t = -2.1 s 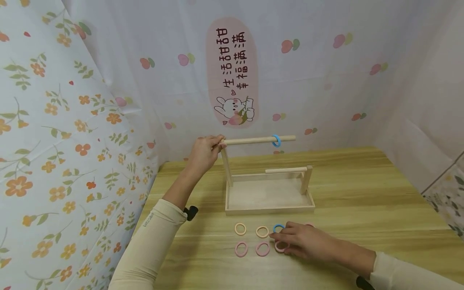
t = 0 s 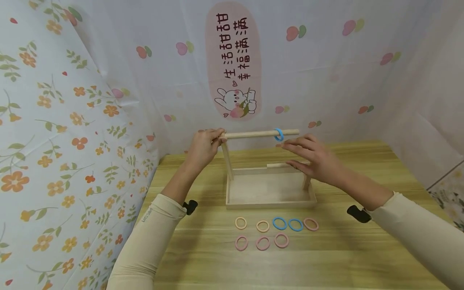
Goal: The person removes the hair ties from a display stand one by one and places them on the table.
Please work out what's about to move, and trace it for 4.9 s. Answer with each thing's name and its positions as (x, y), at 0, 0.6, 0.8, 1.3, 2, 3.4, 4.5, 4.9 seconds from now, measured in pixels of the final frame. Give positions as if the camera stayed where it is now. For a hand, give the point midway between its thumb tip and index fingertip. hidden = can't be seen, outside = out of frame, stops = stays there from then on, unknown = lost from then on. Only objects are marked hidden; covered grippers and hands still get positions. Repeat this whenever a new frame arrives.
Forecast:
blue hair tie: (279, 135) (279, 135) (280, 135) (279, 135) (283, 133) (309, 134) (311, 155) (306, 162)
right hand: (286, 156) (281, 139) (281, 135) (280, 137) (282, 134) (309, 135) (310, 157) (304, 164)

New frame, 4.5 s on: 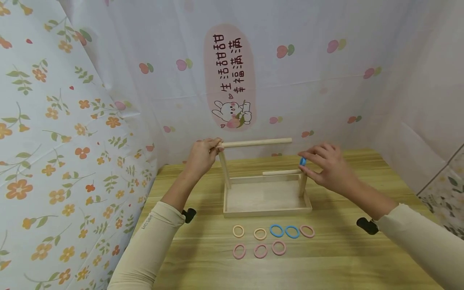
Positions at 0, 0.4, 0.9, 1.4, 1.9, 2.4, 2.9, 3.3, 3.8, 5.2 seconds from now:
blue hair tie: (303, 162) (298, 168) (295, 178) (295, 198) (295, 218) (297, 234) (297, 242) (297, 245) (296, 247) (298, 250)
right hand: (301, 163) (296, 169) (293, 179) (291, 199) (292, 221) (296, 238) (295, 246) (298, 252) (300, 255) (293, 245)

